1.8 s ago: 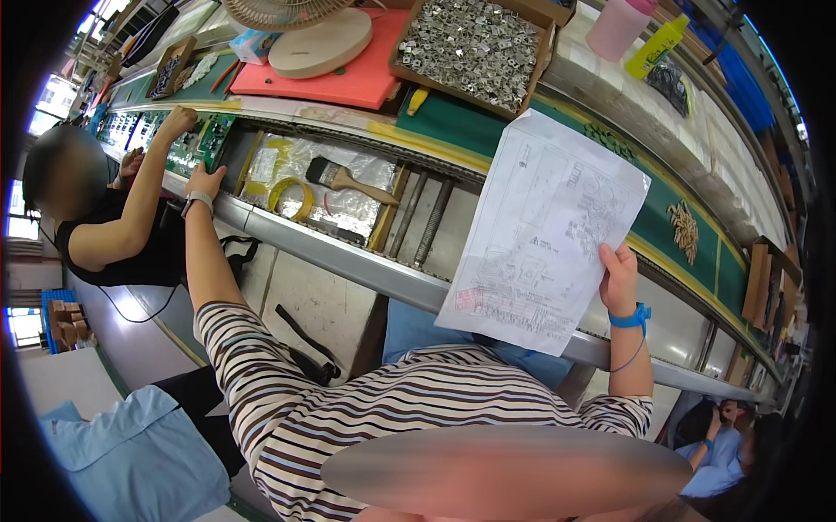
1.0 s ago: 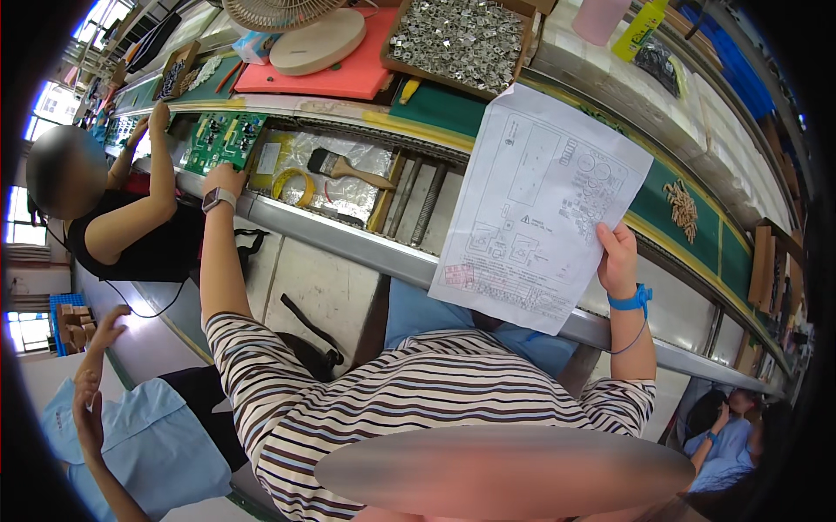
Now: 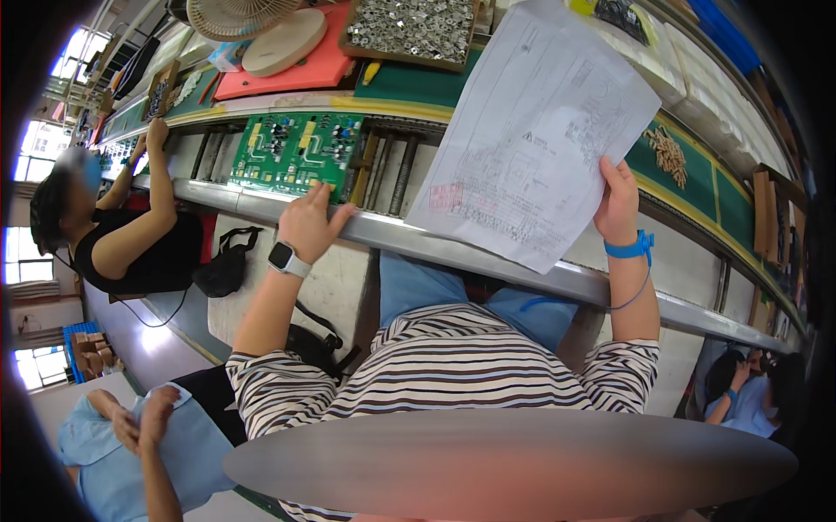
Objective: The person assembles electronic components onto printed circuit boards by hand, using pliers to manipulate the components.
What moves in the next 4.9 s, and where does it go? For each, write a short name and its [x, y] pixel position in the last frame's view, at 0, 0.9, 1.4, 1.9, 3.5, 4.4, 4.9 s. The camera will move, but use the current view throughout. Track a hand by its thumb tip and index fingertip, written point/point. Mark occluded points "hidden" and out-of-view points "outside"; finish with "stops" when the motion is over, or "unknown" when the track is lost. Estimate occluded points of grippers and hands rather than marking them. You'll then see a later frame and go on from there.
white printed instruction sheet: [536, 137] [610, 122] [699, 212] [660, 202] [567, 160] [585, 157] [581, 166]
green printed circuit board: [298, 154] [436, 169] [483, 174] stops
small yellow disc component: hidden hidden hidden hidden [514, 186] [499, 192] [479, 212]
left hand: [351, 207]/[325, 186] [482, 279]/[490, 229] [477, 101]/[475, 95] [499, 99]/[491, 93] [460, 193]/[469, 175] [464, 202]/[474, 189] [443, 222]/[447, 214]
right hand: [604, 159]/[591, 140] [673, 152]/[662, 129] [674, 158]/[664, 154] [663, 151]/[653, 139] [644, 151]/[636, 140] [652, 153]/[648, 138] [659, 151]/[653, 136]

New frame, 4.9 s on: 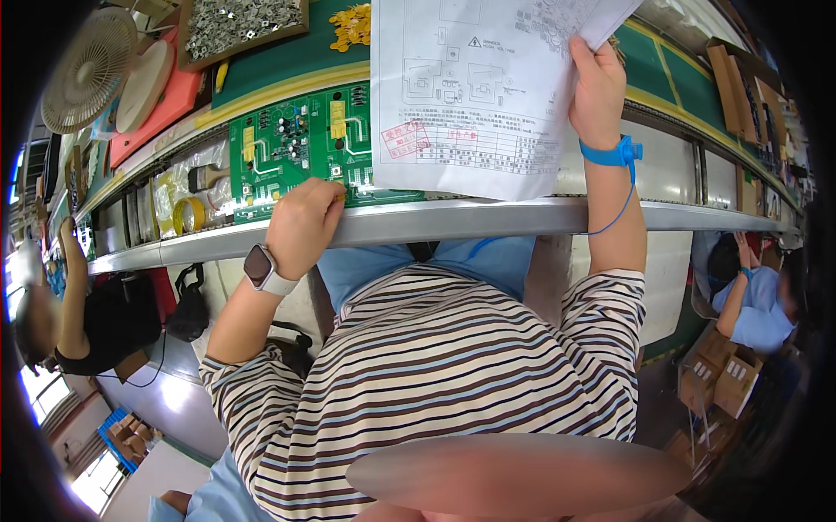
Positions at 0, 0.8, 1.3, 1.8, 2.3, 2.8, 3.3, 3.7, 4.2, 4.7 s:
white printed instruction sheet: [481, 81] [481, 83] [485, 78] [511, 62] [517, 64] [508, 69] [508, 71] [508, 72] [558, 56] [614, 37]
small yellow disc component: [345, 192] [352, 190] [359, 188] [372, 179] stops
small yellow disc component: hidden hidden hidden hidden hidden [265, 199] [272, 201] [275, 201] [282, 192] [282, 192]
left hand: [338, 201]/[339, 192] [344, 201]/[345, 196] [349, 204]/[354, 193] [336, 43]/[329, 39] [331, 45]/[321, 43] [264, 207]/[261, 202] [266, 211]/[268, 206] [272, 211]/[274, 206] [231, 160]/[228, 146] [414, 19]/[409, 13]
right hand: [577, 38]/[565, 23] [581, 38]/[570, 23] [587, 38]/[579, 22] [601, 37]/[593, 23] [601, 39]/[593, 23] [595, 37]/[587, 19] [595, 37]/[587, 20] [595, 38]/[585, 21] [628, 39]/[619, 22] [625, 45]/[613, 28]

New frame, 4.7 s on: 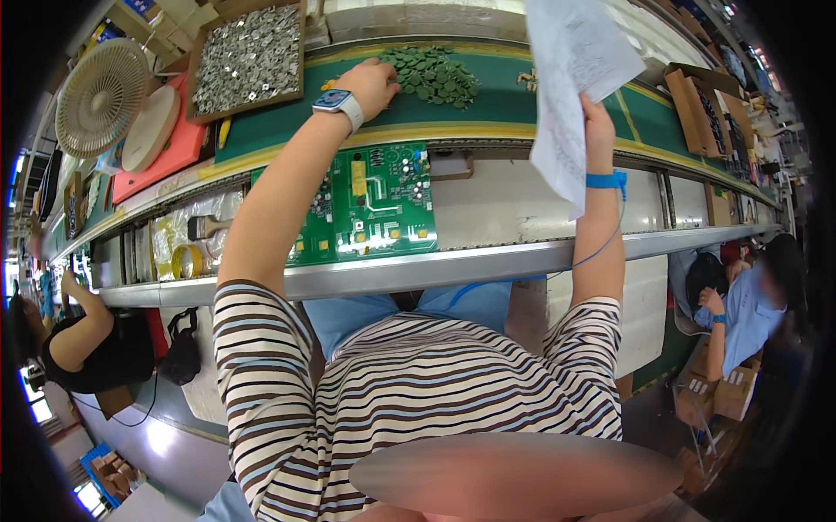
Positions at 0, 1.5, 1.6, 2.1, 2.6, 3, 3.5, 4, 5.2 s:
white printed instruction sheet: [572, 85] [503, 125] [503, 124] [557, 113] [538, 111] [551, 116] [546, 110] [540, 110] [612, 79]
small green disc component: hidden hidden hidden hidden hidden [290, 165] [274, 220] stops
left hand: [395, 85]/[391, 79] [345, 215]/[350, 201] [346, 216]/[351, 204] [392, 102]/[392, 94] [394, 86]/[396, 78] [291, 174]/[291, 158] [270, 227]/[270, 212] [275, 228]/[275, 218] [209, 136]/[208, 127]
right hand: [582, 91]/[571, 76] [571, 90]/[561, 78] [571, 89]/[561, 77] [595, 92]/[583, 79] [587, 88]/[575, 75] [587, 91]/[575, 79] [580, 92]/[570, 79] [578, 92]/[567, 78] [607, 101]/[599, 91]

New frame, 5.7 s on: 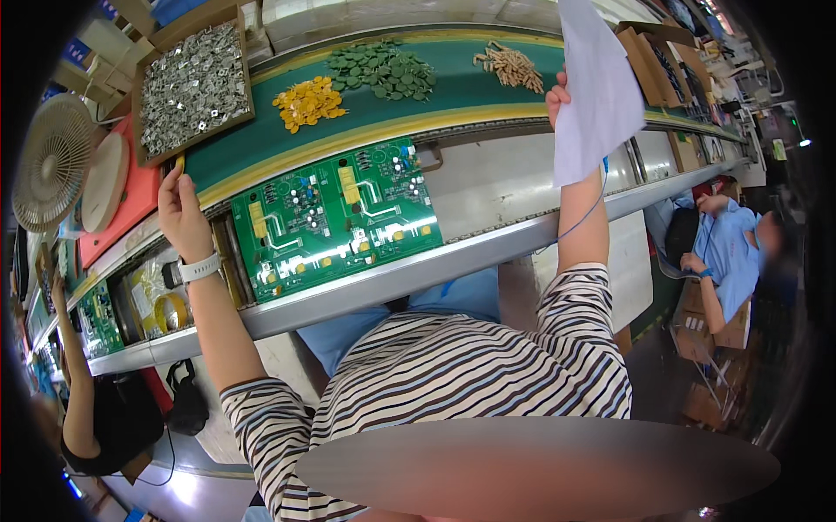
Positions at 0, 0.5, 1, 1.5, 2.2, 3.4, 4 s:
white printed instruction sheet: [597, 89] [543, 81] [601, 99] [575, 88] [564, 43] [720, 175] [732, 131]
left hand: [187, 172]/[184, 162] [192, 167]/[191, 157] [194, 167]/[197, 158] [194, 168]/[197, 159] [190, 171]/[194, 162] [213, 165]/[218, 159] [196, 168]/[201, 164]
right hand: [588, 76]/[573, 67] [561, 70]/[546, 61] [587, 76]/[574, 65] [569, 73]/[557, 70] [577, 78]/[570, 71] [698, 194]/[699, 197] [501, 46]/[516, 35]

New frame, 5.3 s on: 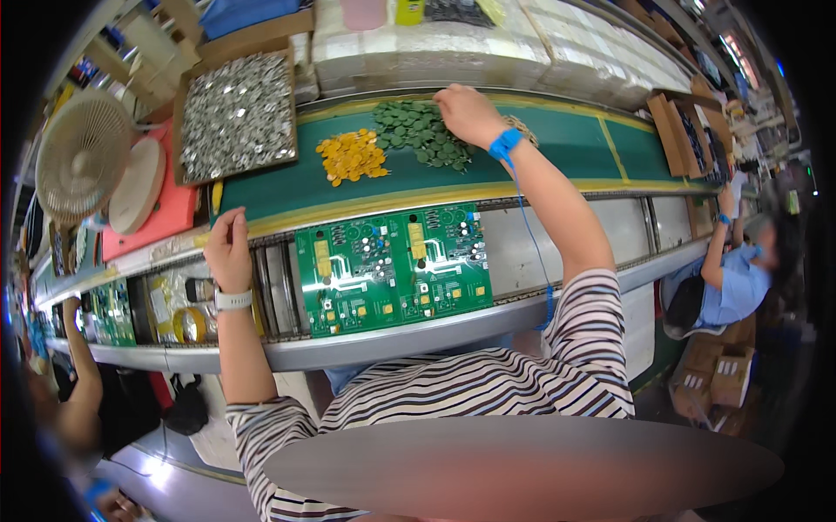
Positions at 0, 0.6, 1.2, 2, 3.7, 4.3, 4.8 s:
green printed circuit board: [393, 269] [387, 259] [470, 253] [594, 251] stops
green printed circuit board: [112, 313] [112, 313] [116, 320] [165, 316] [263, 317] stops
small silver metal terminal: hidden hidden hidden hidden hidden [238, 213] [301, 310]
small silver metal terminal: hidden hidden hidden hidden [199, 308] [212, 328] [225, 327]
left hand: [238, 217]/[241, 211] [177, 247]/[149, 236] [144, 325]/[119, 314] [214, 320]/[173, 300] [201, 294]/[200, 284] [214, 324]/[212, 318] [231, 321]/[226, 317]
right hand: [441, 105]/[435, 102] [339, 357]/[306, 338] [402, 332]/[383, 313] [498, 235]/[488, 216] [261, 126]/[268, 119] [248, 210]/[248, 197] [313, 308]/[307, 301]

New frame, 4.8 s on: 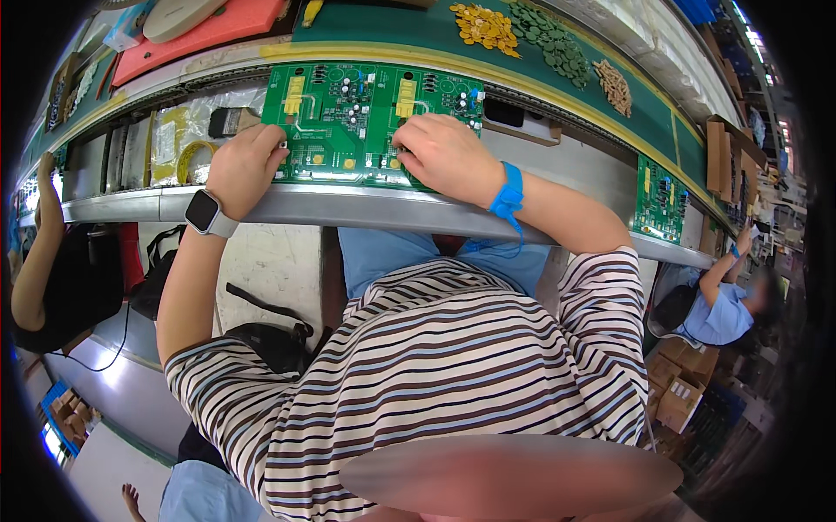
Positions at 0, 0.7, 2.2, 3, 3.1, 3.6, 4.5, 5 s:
small silver metal terminal: [396, 151] hidden [415, 150] stops
small green disc component: hidden hidden [281, 128] [292, 129] [292, 130] [297, 130] [308, 130] hidden
left hand: [282, 153]/[278, 145] [507, 46]/[504, 39] [277, 136]/[279, 124] [286, 133]/[290, 124] [287, 134]/[292, 125] [290, 133]/[296, 123] [301, 129]/[301, 122] [457, 39]/[453, 32]
right hand: [404, 157]/[400, 146] [537, 65]/[541, 62] [417, 138]/[408, 123] [423, 137]/[412, 123] [422, 140]/[413, 127] [415, 145]/[414, 136] [480, 52]/[489, 50] [480, 98]/[468, 88]

